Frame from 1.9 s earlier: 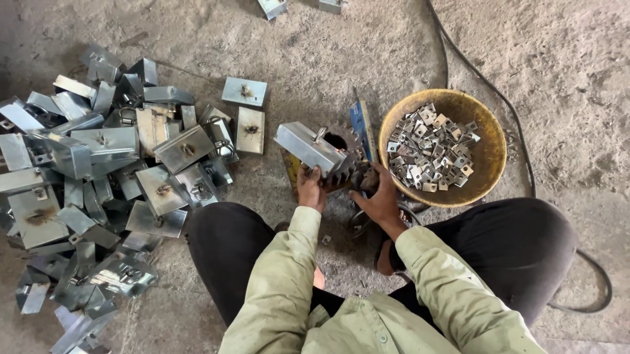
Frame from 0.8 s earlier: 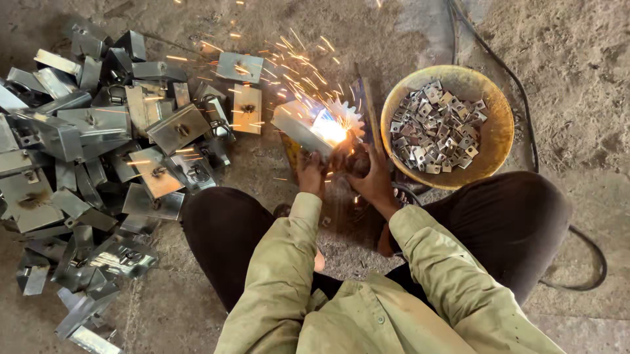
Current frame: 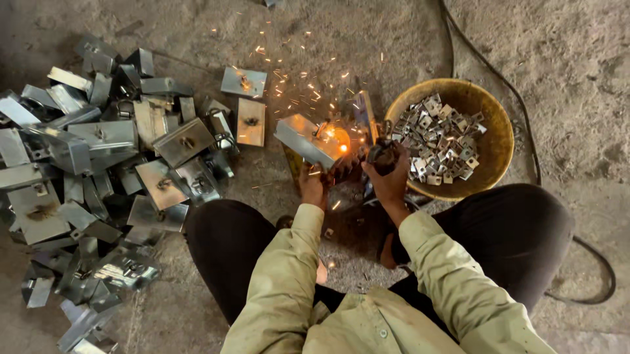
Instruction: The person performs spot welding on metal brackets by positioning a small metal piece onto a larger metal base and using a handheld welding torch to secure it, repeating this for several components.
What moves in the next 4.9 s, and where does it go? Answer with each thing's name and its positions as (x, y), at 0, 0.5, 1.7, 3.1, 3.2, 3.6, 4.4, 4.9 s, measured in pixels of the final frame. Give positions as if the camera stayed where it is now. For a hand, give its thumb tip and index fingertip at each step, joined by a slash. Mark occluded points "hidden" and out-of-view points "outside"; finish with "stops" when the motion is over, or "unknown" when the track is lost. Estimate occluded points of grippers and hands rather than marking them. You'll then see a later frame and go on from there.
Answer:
welding electrode holder: (383, 153) (395, 152) (488, 137) (340, 175) stops
galvanized metal box with loop: (307, 141) (330, 141) (343, 136) stops
small metal tab with hole: hidden hidden (401, 140) (324, 161) (323, 161) (323, 160) hidden hidden
left hand: (317, 165)/(315, 158) (351, 156)/(354, 164) (395, 152)/(392, 148) (318, 161)/(317, 161) (319, 162)/(317, 161) (319, 160)/(317, 162) (318, 163)/(319, 166) (323, 161)/(316, 158)
right hand: (364, 164)/(392, 142) (379, 157)/(409, 141) (490, 133)/(509, 125) (326, 192)/(346, 166) (325, 193)/(345, 167) (325, 193)/(347, 166) (323, 190)/(342, 166) (321, 191)/(342, 163)

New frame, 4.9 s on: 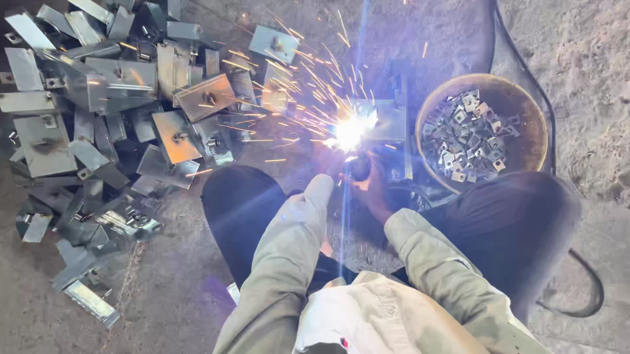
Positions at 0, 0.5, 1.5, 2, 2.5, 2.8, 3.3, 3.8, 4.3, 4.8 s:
welding electrode holder: (358, 165) (379, 163) (422, 159) (429, 161) (433, 160) (398, 156) (392, 156) (391, 158) (396, 158) (391, 159)
galvanized metal box with loop: (375, 120) (372, 120) (368, 120) (359, 134) (364, 112) (358, 118) (353, 108) (352, 112) (357, 114) (359, 112)
small metal tab with hole: hidden hidden (338, 145) (354, 169) hidden hidden hidden hidden hidden hidden
left hand: (342, 147)/(336, 142) (342, 145)/(339, 145) (327, 97)/(326, 96) (310, 129)/(323, 137) (343, 138)/(344, 129) (350, 142)/(348, 140) (344, 144)/(342, 135) (347, 141)/(346, 137) (348, 140)/(350, 138) (349, 140)/(350, 145)
right hand: (340, 177)/(366, 151) (346, 169)/(372, 145) (439, 152)/(420, 146) (446, 153)/(430, 150) (428, 155)/(450, 142) (379, 168)/(411, 141) (376, 169)/(408, 141) (375, 170)/(405, 143) (379, 166)/(411, 146) (375, 171)/(402, 147)

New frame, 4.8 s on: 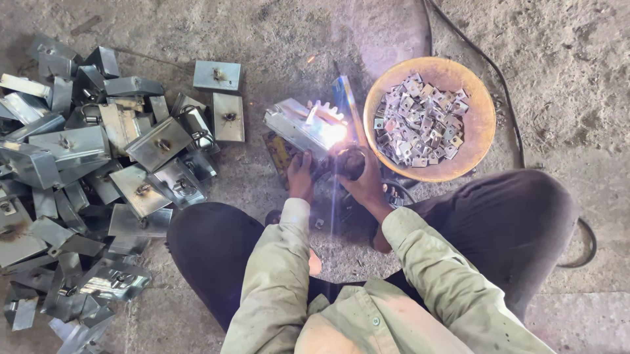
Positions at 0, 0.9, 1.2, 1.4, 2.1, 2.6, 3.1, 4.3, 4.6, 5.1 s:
welding electrode holder: (349, 162) (379, 143) (371, 156) (369, 154) (373, 156) (369, 150) (419, 137) (371, 101) (343, 119) (387, 126)
galvanized metal box with loop: (302, 127) (301, 130) (294, 137) (291, 138) outside hidden hidden hidden hidden hidden
left hand: (307, 153)/(310, 156) (302, 157)/(305, 155) (297, 163)/(301, 160) (294, 167)/(299, 165) outside (338, 176)/(336, 171) (357, 194)/(354, 189) (166, 245)/(144, 238) (231, 324)/(195, 327) (253, 316)/(220, 322)
right hand: (338, 177)/(357, 148) (371, 146)/(387, 132) (378, 147)/(375, 139) (377, 146)/(370, 141) (376, 145)/(375, 144) (369, 141)/(364, 140) (422, 138)/(407, 121) (373, 115)/(377, 91) (337, 122)/(340, 96) (375, 99)/(374, 114)

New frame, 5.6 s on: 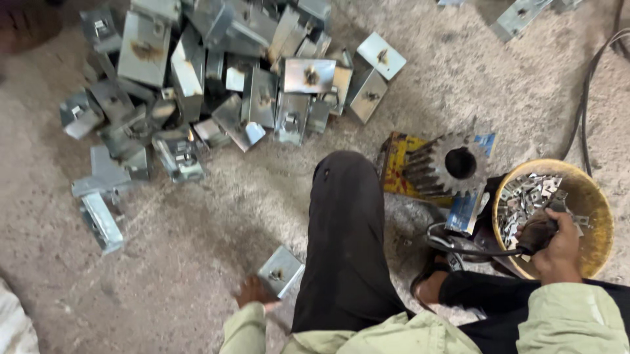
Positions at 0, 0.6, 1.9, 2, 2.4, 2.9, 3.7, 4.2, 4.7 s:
welding electrode holder: (537, 232) (544, 236) (599, 257) (599, 256) (559, 242) (487, 201) (464, 199) (460, 197) (460, 202)
galvanized metal box with loop: (281, 272) (307, 113) (487, 164) stops
small metal tab with hole: hidden hidden hidden hidden (517, 205) (445, 174) (455, 174) stops
left hand: (280, 288)/(263, 267) (303, 153)/(289, 141) (504, 220)/(505, 213) (503, 218)/(510, 211) (494, 213)/(495, 204) (434, 174)/(427, 168) (443, 178)/(436, 178) stops
right hand: (552, 211)/(543, 212) (559, 222)/(556, 223) (610, 251)/(619, 253) (610, 249)/(621, 252) (575, 235)/(570, 233) (465, 208)/(493, 197) (441, 212)/(479, 193) (437, 208)/(475, 191) (436, 208)/(474, 192)

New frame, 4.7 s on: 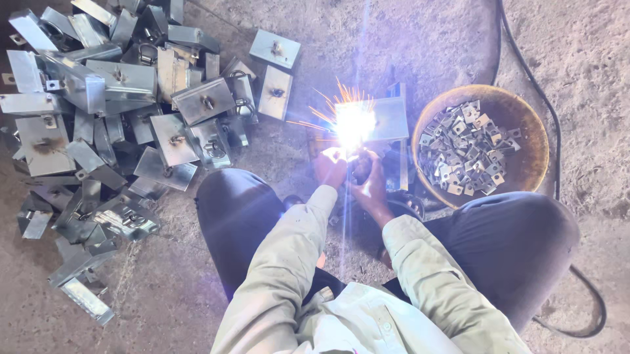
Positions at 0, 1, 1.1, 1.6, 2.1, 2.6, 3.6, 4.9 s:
welding electrode holder: (360, 165) (363, 159) (364, 160) (368, 161) (383, 167) (450, 182) (460, 164) (473, 178)
left hand: (342, 149)/(341, 151) (343, 154)/(337, 154) (342, 151)/(341, 153) (342, 149)/(340, 151) (325, 152)/(323, 156) (389, 199)/(397, 193) (393, 197)/(396, 198) (377, 240)/(371, 237)
right hand: (342, 180)/(368, 151) (346, 178)/(371, 148) (349, 177)/(380, 148) (356, 180)/(375, 151) (379, 179)/(386, 159) (447, 176)/(448, 162) (459, 164)/(467, 142) (470, 181)/(478, 159)

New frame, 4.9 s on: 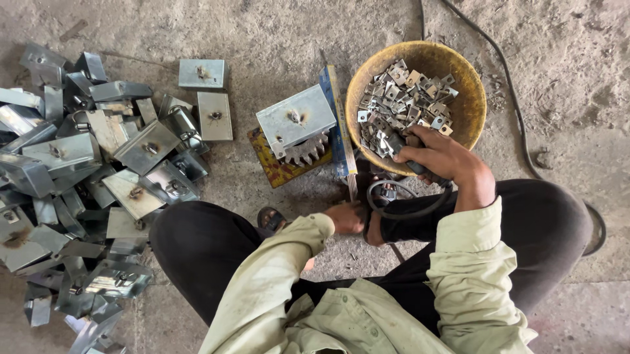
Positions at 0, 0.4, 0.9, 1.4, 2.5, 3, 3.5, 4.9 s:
welding electrode holder: (406, 152) (401, 151) (410, 169) (409, 170) (392, 169) (419, 133) (344, 116) (336, 133)
welding electrode rod: (352, 189) (352, 185) (364, 224) (360, 210) (357, 212) (255, 206) (256, 158) (240, 140)
left hand: (358, 230)/(353, 229) (350, 222)/(348, 222) (377, 277)/(383, 278) (369, 245)/(385, 237) (359, 252)/(357, 251) (306, 208)/(305, 207) (260, 151)/(263, 143) (247, 140)/(243, 136)
right hand: (400, 157)/(407, 131) (396, 158)/(402, 137) (395, 169)/(403, 163) (396, 168)/(400, 165) (385, 173)/(392, 166) (410, 158)/(409, 106) (337, 122)/(335, 115) (338, 164)/(321, 140)

